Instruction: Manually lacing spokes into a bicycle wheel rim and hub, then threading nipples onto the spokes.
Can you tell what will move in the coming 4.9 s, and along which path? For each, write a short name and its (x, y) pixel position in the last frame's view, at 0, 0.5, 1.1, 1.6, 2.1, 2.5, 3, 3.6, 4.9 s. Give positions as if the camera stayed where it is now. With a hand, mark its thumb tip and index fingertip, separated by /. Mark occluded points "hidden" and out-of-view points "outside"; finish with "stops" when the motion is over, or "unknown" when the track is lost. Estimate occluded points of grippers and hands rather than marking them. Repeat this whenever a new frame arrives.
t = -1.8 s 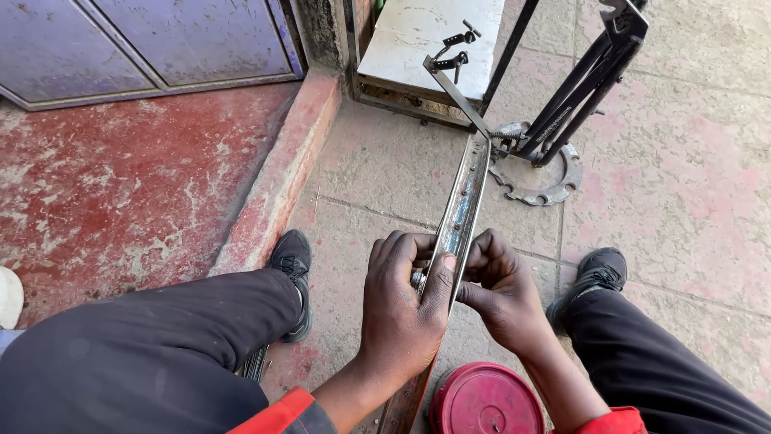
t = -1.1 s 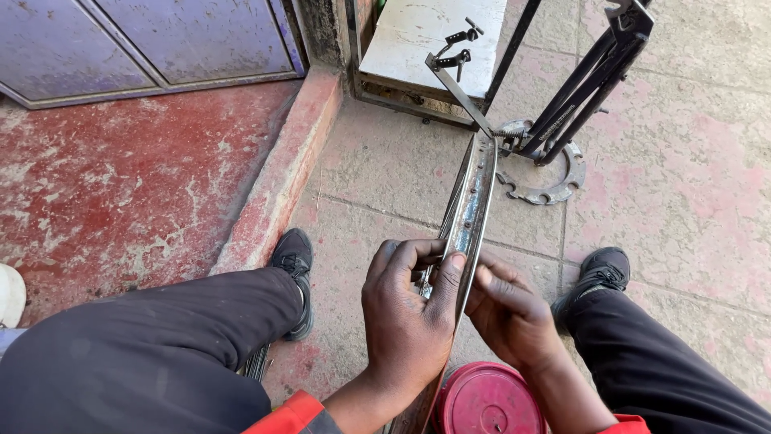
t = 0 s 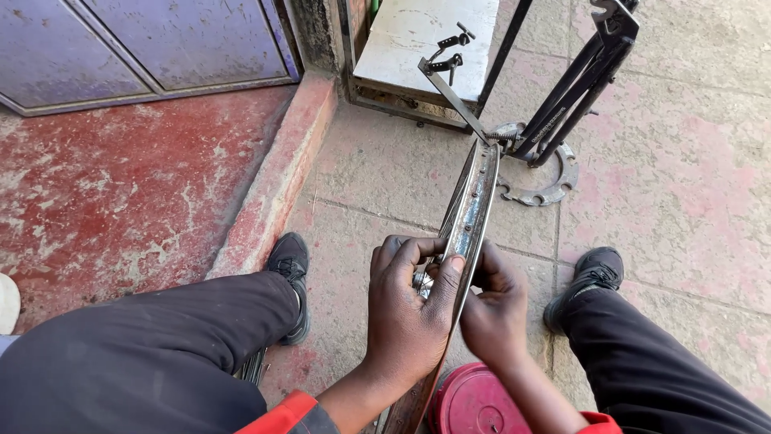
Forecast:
silver spoked bicycle wheel: (460, 250) (452, 253) (444, 249) (462, 254) (445, 243) (446, 243) (446, 244) (444, 246) (464, 243)
left hand: (453, 260)/(446, 254) (422, 246)/(441, 257) (427, 240)/(435, 242) (455, 275)/(448, 304) (437, 249)/(438, 274) (439, 253)/(440, 257) (440, 254)/(438, 257) (440, 251)/(440, 268) (462, 247)/(447, 239)
right hand: (440, 271)/(443, 260) (458, 268)/(474, 293) (487, 258)/(464, 250) (474, 254)/(474, 260) (442, 279)/(432, 273) (459, 267)/(440, 269) (458, 267)/(438, 263) (460, 273)/(447, 258) (443, 272)/(449, 237)

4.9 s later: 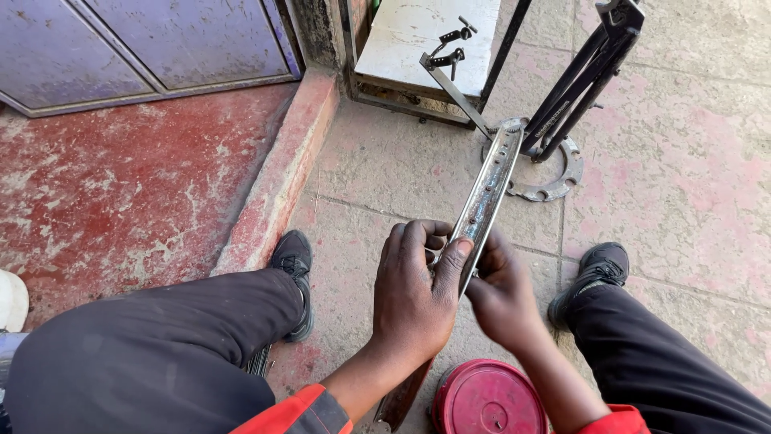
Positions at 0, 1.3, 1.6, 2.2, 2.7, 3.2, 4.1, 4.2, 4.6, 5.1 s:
silver spoked bicycle wheel: (465, 239) (463, 243) (466, 240) (470, 244) (461, 242) (454, 244) (450, 240) (446, 237) (449, 240) (449, 244)
left hand: (462, 243)/(447, 234) (457, 247)/(447, 243) (460, 244)/(450, 245) (464, 251)/(447, 245) (454, 248)/(442, 244) (448, 252)/(443, 253) (445, 249)/(435, 247) (442, 243)/(430, 242) (444, 247)/(438, 247) (444, 254)/(445, 254)
right hand: (444, 268)/(449, 233) (455, 294)/(459, 287) (464, 287)/(479, 279) (496, 276)/(451, 262) (446, 270)/(457, 275) (466, 281)/(469, 282) (452, 287)/(451, 250) (445, 282)/(448, 251) (445, 279)/(456, 263) (458, 284)/(450, 270)

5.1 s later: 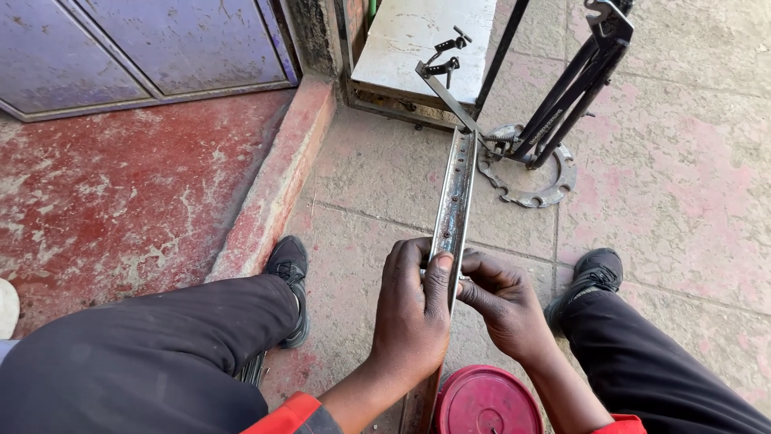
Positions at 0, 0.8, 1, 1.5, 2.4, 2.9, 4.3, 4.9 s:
left hand: (441, 259)/(441, 259) (439, 243)/(443, 233) (436, 241)/(440, 241) (437, 239)/(444, 234) (435, 232)/(429, 256) (442, 244)/(438, 235) (454, 249)/(440, 244) (453, 251)/(448, 268)
right hand: (455, 289)/(447, 275) (438, 280)/(440, 250) (438, 277)/(426, 270) (443, 268)/(437, 269) (453, 260)/(453, 242) (453, 260)/(441, 251) (468, 270)/(457, 235) (452, 266)/(466, 270)

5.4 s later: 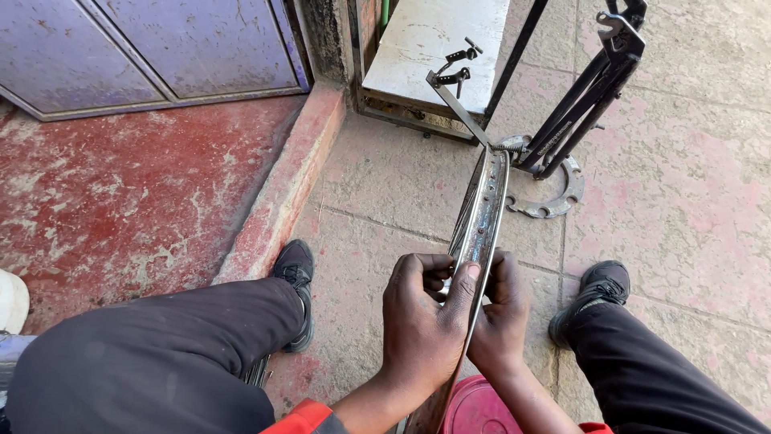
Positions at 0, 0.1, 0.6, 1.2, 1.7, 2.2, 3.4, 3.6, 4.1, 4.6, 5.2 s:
silver spoked bicycle wheel: (472, 260) (472, 261) (473, 261) (473, 263) (472, 263) (468, 264) (474, 265) (475, 268) (477, 267) (474, 272) (488, 270)
left hand: (471, 269)/(450, 266) (468, 269)/(456, 260) (467, 273)/(449, 261) (469, 275)/(452, 265) (470, 277)/(445, 250) (465, 275)/(455, 262) (458, 271)/(459, 268) (455, 263)/(453, 265) (453, 273)/(465, 281) (443, 267)/(449, 257) (485, 285)/(473, 275)
right hand: (462, 275)/(472, 276) (460, 277)/(471, 267) (455, 284)/(458, 279) (461, 281)/(486, 272) (461, 278)/(480, 281) (466, 289)/(502, 284) (466, 274)/(471, 281) (471, 288)/(478, 294) (468, 282)/(497, 292) (476, 305)/(460, 258) (467, 283)/(479, 280)

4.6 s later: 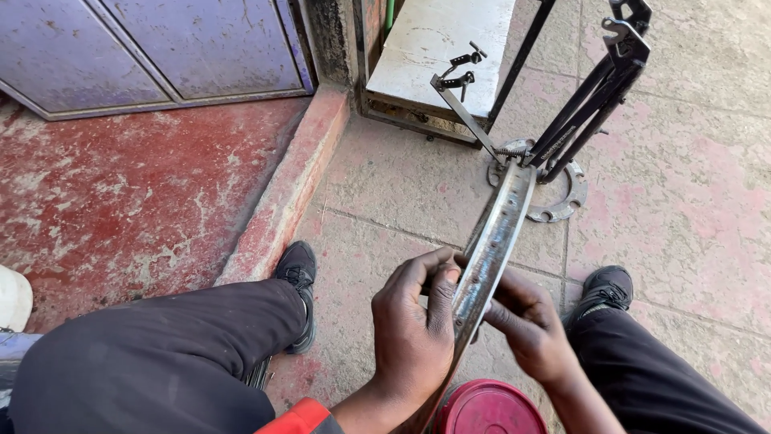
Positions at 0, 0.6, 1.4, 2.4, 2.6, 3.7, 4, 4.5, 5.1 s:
silver spoked bicycle wheel: (478, 275) (493, 273) (469, 263) (485, 270) (484, 270) (465, 264) (452, 261) (456, 260) (470, 266)
left hand: (448, 269)/(454, 259) (490, 288)/(478, 278) (466, 272)/(467, 261) (483, 281)/(476, 272) (481, 282)/(474, 271) (461, 273)/(454, 274) (442, 270)/(445, 255) (450, 266)/(449, 268) (467, 276)/(460, 261)
right hand: (480, 308)/(464, 261) (471, 286)/(483, 283) (469, 290)/(470, 283) (492, 285)/(498, 309) (495, 290)/(502, 310) (480, 280)/(469, 275) (469, 290)/(457, 280) (463, 291)/(463, 269) (477, 282)/(464, 266)

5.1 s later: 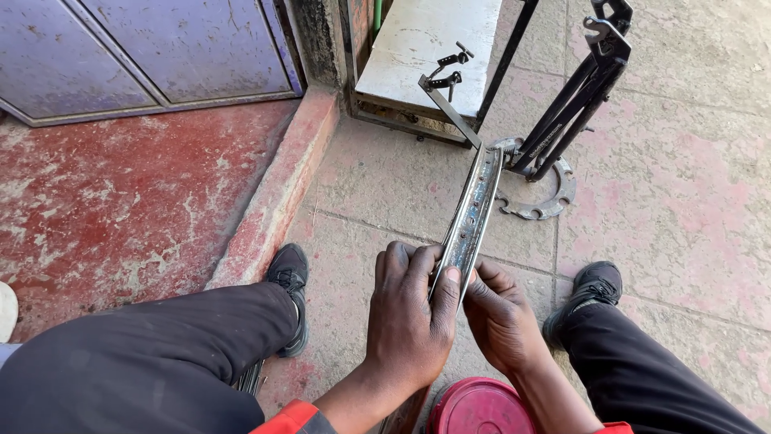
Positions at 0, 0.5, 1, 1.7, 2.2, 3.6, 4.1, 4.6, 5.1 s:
left hand: (452, 272)/(445, 258) (432, 266)/(447, 265) (450, 269)/(448, 267) (446, 268)/(443, 261) (454, 267)/(448, 258) (459, 273)/(455, 261) (447, 267)/(446, 259) (454, 270)/(448, 258) (443, 261)/(443, 257)
right hand: (463, 279)/(450, 263) (464, 272)/(451, 275) (467, 274)/(463, 278) (446, 301)/(469, 281) (473, 291)/(442, 259) (437, 281)/(456, 263) (446, 302)/(435, 263) (451, 274)/(478, 299) (444, 287)/(455, 298)

